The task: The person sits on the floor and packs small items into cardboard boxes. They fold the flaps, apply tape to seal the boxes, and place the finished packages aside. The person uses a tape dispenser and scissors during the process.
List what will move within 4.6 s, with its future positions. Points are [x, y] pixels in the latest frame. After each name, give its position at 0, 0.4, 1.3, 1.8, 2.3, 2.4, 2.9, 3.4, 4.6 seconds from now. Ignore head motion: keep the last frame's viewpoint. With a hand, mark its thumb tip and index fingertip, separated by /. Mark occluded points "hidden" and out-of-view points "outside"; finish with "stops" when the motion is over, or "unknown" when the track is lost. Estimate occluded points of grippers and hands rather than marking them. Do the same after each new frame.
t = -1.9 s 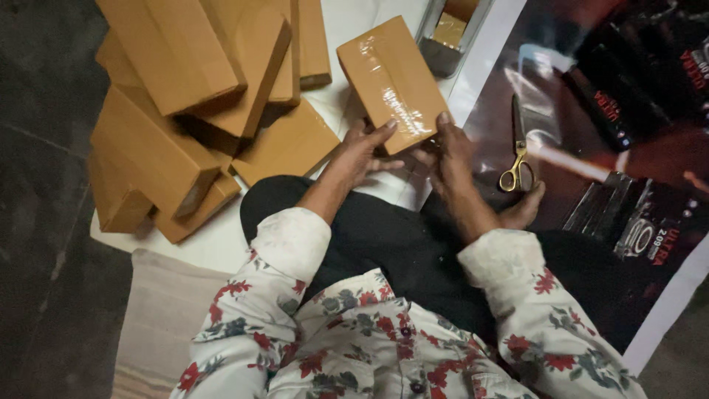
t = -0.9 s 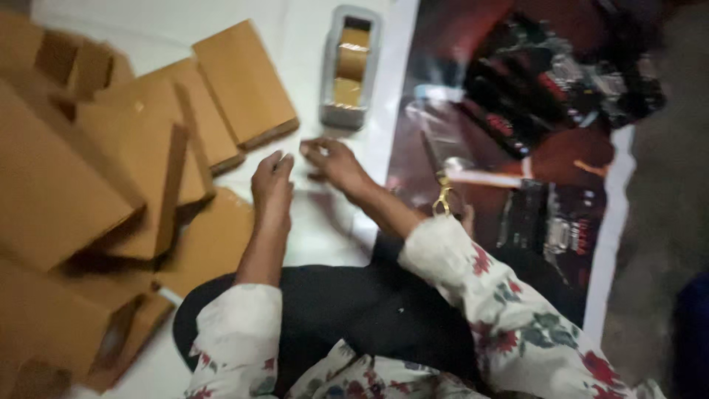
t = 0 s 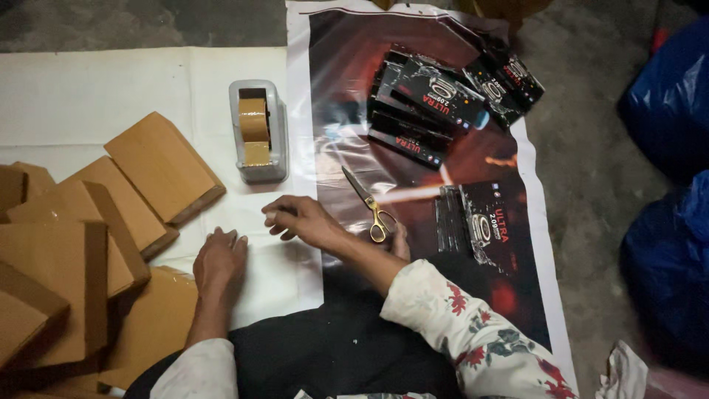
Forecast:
taped brown cardboard box: [164, 167] [164, 167] [164, 167] [164, 167] [164, 167] [164, 167] [164, 167] [164, 167] [137, 131]
left hand: [242, 239]/[228, 233] [243, 234]/[231, 228] [244, 233]/[227, 225] [245, 234]/[230, 229] [249, 231]/[236, 225] [249, 230]/[236, 224] [251, 231]/[236, 225] [252, 235]/[239, 227] [217, 183]/[191, 161]
right hand: [272, 214]/[265, 211] [267, 221]/[262, 219] [262, 236]/[263, 231] [262, 240]/[263, 236] [265, 238]/[267, 235] [266, 238]/[267, 236] [267, 239]/[267, 236] [269, 243]/[269, 240] [274, 255]/[277, 244]

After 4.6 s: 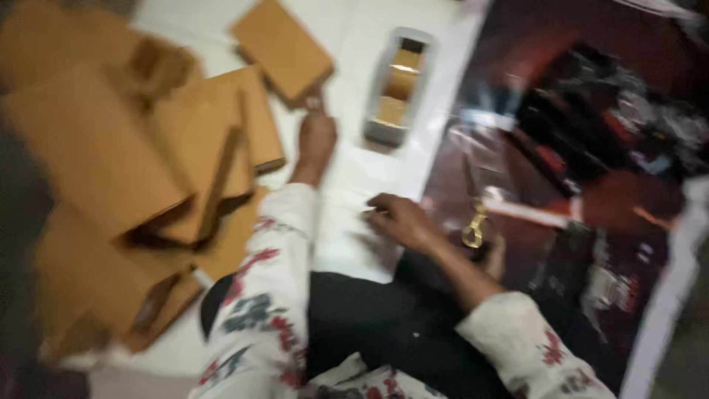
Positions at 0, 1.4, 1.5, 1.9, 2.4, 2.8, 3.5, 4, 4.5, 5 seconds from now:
small yellow-brown cardboard box: hidden outside outside outside outside outside [514, 131] stops
small cardboard box with gapped flaps: hidden outside outside outside outside outside [496, 163] [490, 172] stops
gold-handled scissors: [476, 206] [476, 206] [476, 206] [476, 206] [476, 206] [476, 206] [476, 206] [476, 206] [452, 192] [444, 216]
left hand: [331, 125]/[317, 95] [379, 226]/[380, 176] [376, 231]/[375, 181] [385, 226]/[381, 179] [389, 222]/[379, 180] [387, 220]/[380, 176] [385, 209]/[376, 170] [387, 200]/[380, 175] [395, 201]/[386, 180] [399, 201]/[390, 179]
right hand: [367, 214]/[370, 204] outside outside outside outside outside [544, 170]/[541, 171] [478, 209]/[494, 200] [447, 201]/[458, 179] [461, 184]/[472, 162]

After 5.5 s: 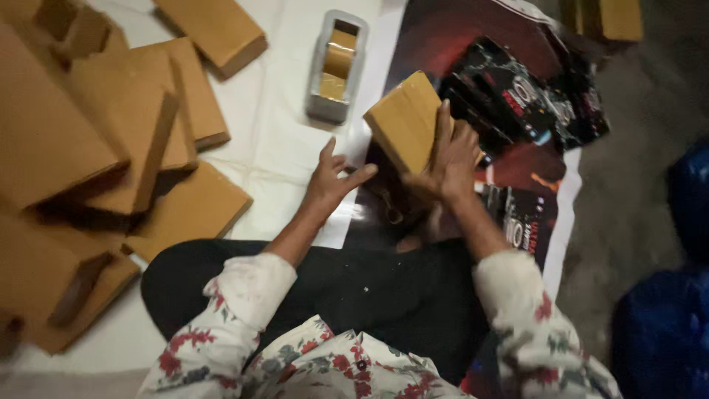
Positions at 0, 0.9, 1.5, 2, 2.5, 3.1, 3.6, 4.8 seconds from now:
small yellow-brown cardboard box: [412, 122] [357, 212] [338, 216] [328, 209] [329, 208] [330, 209] [327, 210] [319, 188]
left hand: [370, 170]/[334, 141] [350, 236]/[335, 184] [328, 195]/[308, 158] [310, 177]/[298, 157] [317, 189]/[300, 151] [315, 178]/[297, 151] [317, 174]/[301, 159] [319, 153]/[305, 145]
right hand: [403, 177]/[451, 106] [365, 230]/[365, 191] [353, 230]/[348, 183] [349, 224]/[339, 199] [349, 234]/[338, 205] [344, 222]/[346, 191] [358, 185]/[363, 173] [343, 88]/[341, 92]

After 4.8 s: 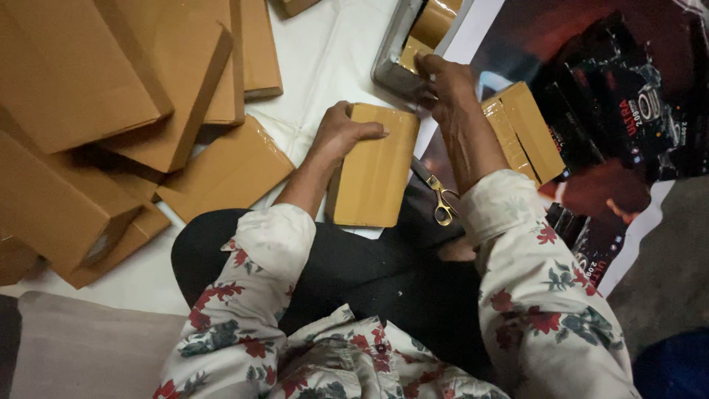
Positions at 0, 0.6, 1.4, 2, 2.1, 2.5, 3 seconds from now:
small yellow-brown cardboard box: [374, 166] [375, 174] [391, 139] [397, 131] [397, 132] [400, 135] [397, 138]
left hand: [383, 128]/[366, 115] [365, 123]/[383, 126] [379, 163]/[373, 121] [387, 157]/[372, 109] [387, 157]/[372, 110] [386, 159]/[378, 108] [406, 140]/[407, 94]
right hand: [424, 54]/[419, 58] [396, 201]/[385, 164] [444, 145]/[426, 118] [420, 42]/[424, 51] [433, 26]/[432, 30] [437, 29]/[436, 38] [443, 18]/[445, 25]

